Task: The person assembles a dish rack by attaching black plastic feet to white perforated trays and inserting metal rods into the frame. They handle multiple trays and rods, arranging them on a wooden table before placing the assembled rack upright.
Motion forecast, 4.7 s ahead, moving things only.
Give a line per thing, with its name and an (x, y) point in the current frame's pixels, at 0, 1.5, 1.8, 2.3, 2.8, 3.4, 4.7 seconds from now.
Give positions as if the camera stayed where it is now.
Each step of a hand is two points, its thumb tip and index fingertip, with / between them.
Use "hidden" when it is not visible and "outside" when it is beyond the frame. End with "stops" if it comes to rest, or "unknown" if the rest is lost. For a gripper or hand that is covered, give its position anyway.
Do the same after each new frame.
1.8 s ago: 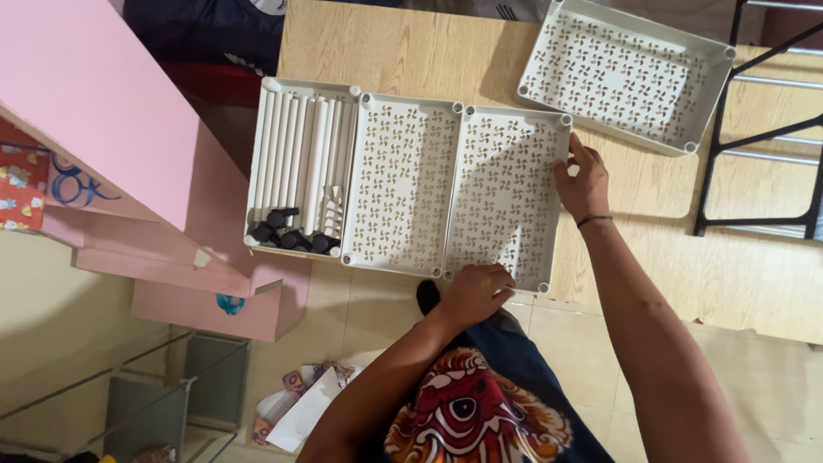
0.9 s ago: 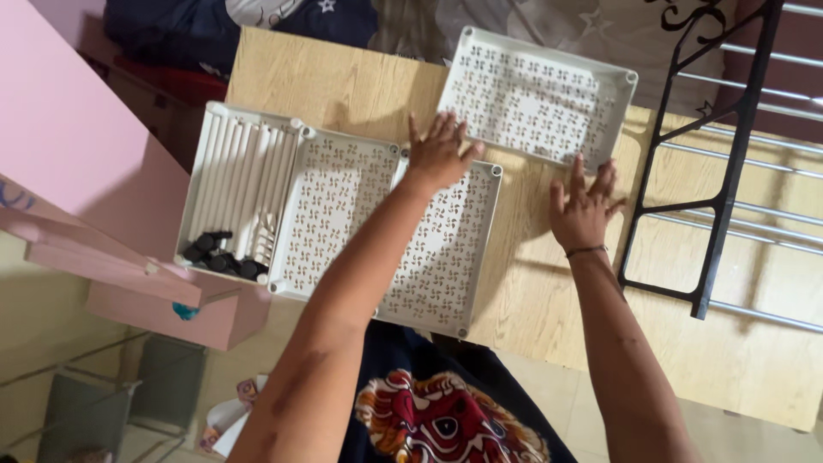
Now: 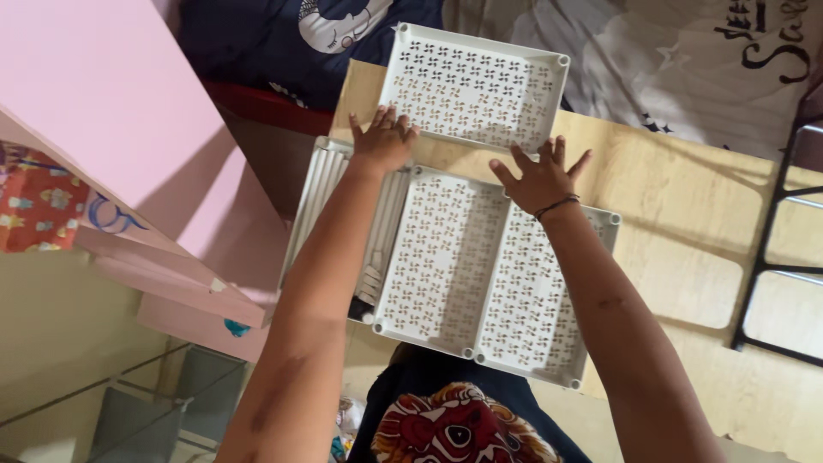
white perforated plastic tray: (473, 90) (397, 85) (400, 98) stops
left hand: (415, 129)/(403, 117) (340, 117)/(339, 118) (342, 124)/(335, 108) (398, 280)/(386, 239) (412, 285)/(404, 245) (411, 286)/(405, 248) (570, 407)/(571, 362)
right hand: (494, 168)/(512, 149) (416, 155)/(440, 140) (424, 157)/(442, 121) (485, 288)/(516, 248) (479, 290)/(498, 259) (482, 291)/(504, 257) outside

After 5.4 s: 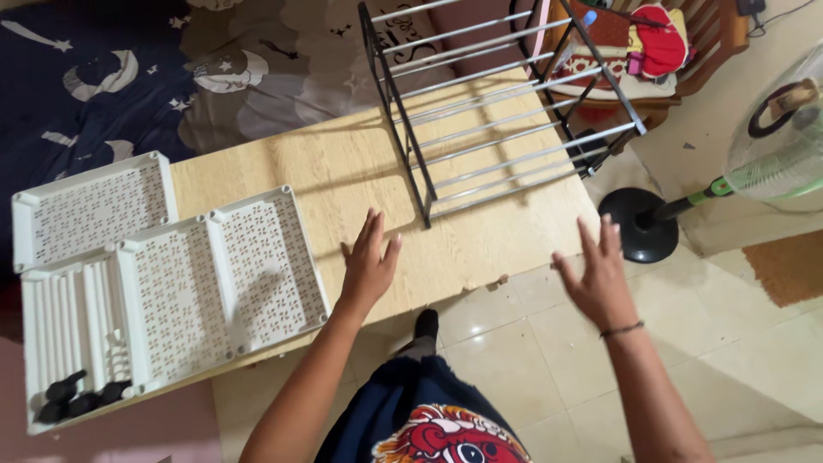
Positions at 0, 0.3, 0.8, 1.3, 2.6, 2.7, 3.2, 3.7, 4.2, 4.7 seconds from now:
black-framed rack with metal rods: (491, 109) (473, 86) (456, 91) (486, 134) (461, 187) (460, 185) (458, 180) (438, 183) (426, 134) (435, 86)
left hand: (399, 240)/(380, 214) (417, 200)/(397, 189) (409, 217)/(401, 228) (389, 250)/(389, 255) (359, 205)/(326, 181) (358, 203)/(325, 178) (360, 200)/(333, 178) (320, 196)/(315, 193) (318, 189)/(320, 193) (312, 192)/(309, 179)
right hand: (555, 259)/(580, 219) (606, 175)/(628, 152) (615, 156)/(623, 143) (607, 198)/(618, 184) (517, 183)/(526, 146) (514, 183)/(524, 146) (505, 184)/(510, 148) (538, 158)/(550, 136) (547, 150)/(550, 129) (528, 134)/(528, 119)

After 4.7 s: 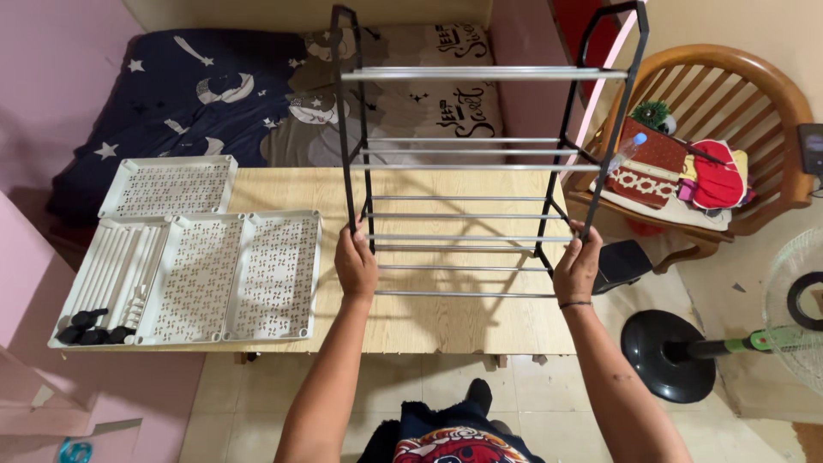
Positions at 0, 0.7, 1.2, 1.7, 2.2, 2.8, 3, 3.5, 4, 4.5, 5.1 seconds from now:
black-framed rack with metal rods: (471, 174) (489, 175) (476, 160) (460, 128) (460, 128) (457, 106) (460, 127) (466, 212) (468, 248) (469, 256) (489, 254)
left hand: (357, 232)/(360, 220) (367, 247)/(368, 235) (367, 225)/(366, 213) (366, 218)/(346, 194) (323, 29)/outside (329, 19)/outside (316, 62)/(312, 28) (343, 308)/(346, 278) (368, 371)/(370, 357) (371, 377)/(364, 354) (420, 407)/(417, 371)
right hand: (577, 240)/(581, 226) (562, 241)/(564, 234) (550, 220)/(555, 217) (559, 212)/(584, 188) (644, 17)/outside (652, 17)/(642, 5) (677, 58)/(667, 35) (618, 313)/(623, 289) (574, 374)/(566, 363) (569, 378)/(573, 362) (626, 347)/(644, 330)

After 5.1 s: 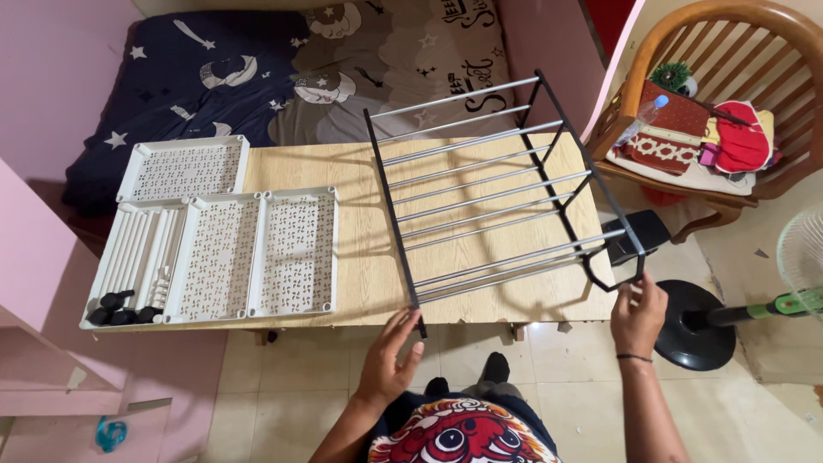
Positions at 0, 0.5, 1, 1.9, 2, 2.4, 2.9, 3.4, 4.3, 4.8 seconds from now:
black-framed rack with metal rods: (486, 199) (499, 194) (493, 188) (482, 205) (478, 208) (473, 205) (475, 205) (472, 203) (472, 173) (484, 177)
left hand: (420, 344)/(417, 312) (463, 334)/(471, 316) (386, 210)/(404, 182) (411, 271)/(411, 253) (414, 275)/(414, 258) (424, 292)/(430, 285) (397, 265)/(393, 250) (377, 249)/(368, 243) (369, 260)/(370, 264) (379, 274)/(381, 277)
right hand: (624, 286)/(642, 268) (524, 279)/(568, 251) (495, 271)/(548, 240) (563, 264)/(581, 224) (571, 257)/(583, 220) (578, 231)/(579, 199) (577, 224)/(576, 192) (572, 218)/(587, 193) (581, 225)/(581, 221) (560, 235)/(563, 234)

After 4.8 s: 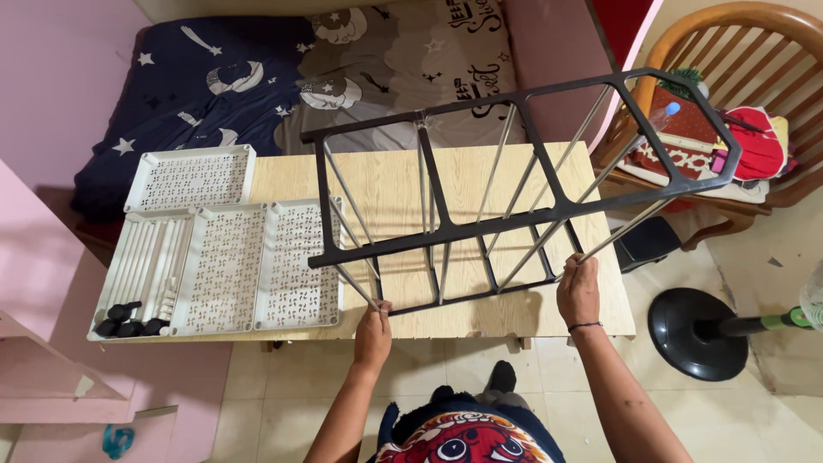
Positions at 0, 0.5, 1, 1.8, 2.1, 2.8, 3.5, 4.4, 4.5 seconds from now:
black-framed rack with metal rods: (489, 206) (485, 200) (470, 193) (437, 193) (432, 194) (458, 206) (491, 226) (490, 238) (489, 239)
left hand: (385, 306)/(387, 308) (352, 298)/(346, 273) (352, 237)/(349, 224) (385, 315)/(390, 312) (385, 319)/(389, 313) (400, 326)/(400, 327) (425, 322)/(417, 318) (438, 327)/(430, 320) (435, 328)/(431, 314)
right hand: (569, 262)/(572, 260) (551, 284)/(583, 251) (492, 252)/(540, 219) (480, 213)/(485, 167) (515, 179)/(517, 150) (500, 316)/(494, 258) (604, 317)/(602, 294) (573, 325)/(566, 309) (573, 330)/(578, 306)

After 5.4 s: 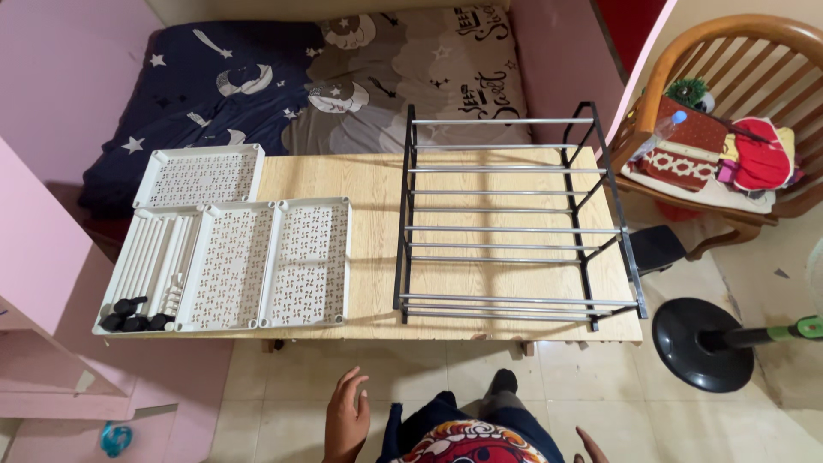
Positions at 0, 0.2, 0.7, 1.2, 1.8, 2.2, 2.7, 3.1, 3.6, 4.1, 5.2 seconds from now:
left hand: (364, 392)/(364, 376) (363, 385)/(360, 370) (401, 306)/(393, 278) (438, 286)/(415, 264) (437, 287)/(414, 267) (435, 283)/(420, 263) (401, 269)/(408, 289) (411, 271)/(417, 286) (409, 270)/(418, 287) (406, 270)/(414, 296) (429, 292)/(424, 280)
right hand: (565, 434)/(573, 403) (570, 425)/(584, 394) (568, 325)/(586, 283) (556, 307)/(572, 276) (557, 301)/(570, 275) (562, 302)/(573, 284) (575, 305)/(584, 285) (447, 328)/(455, 309) (427, 310)/(441, 316) (417, 312)/(438, 318) (469, 323)/(477, 285)

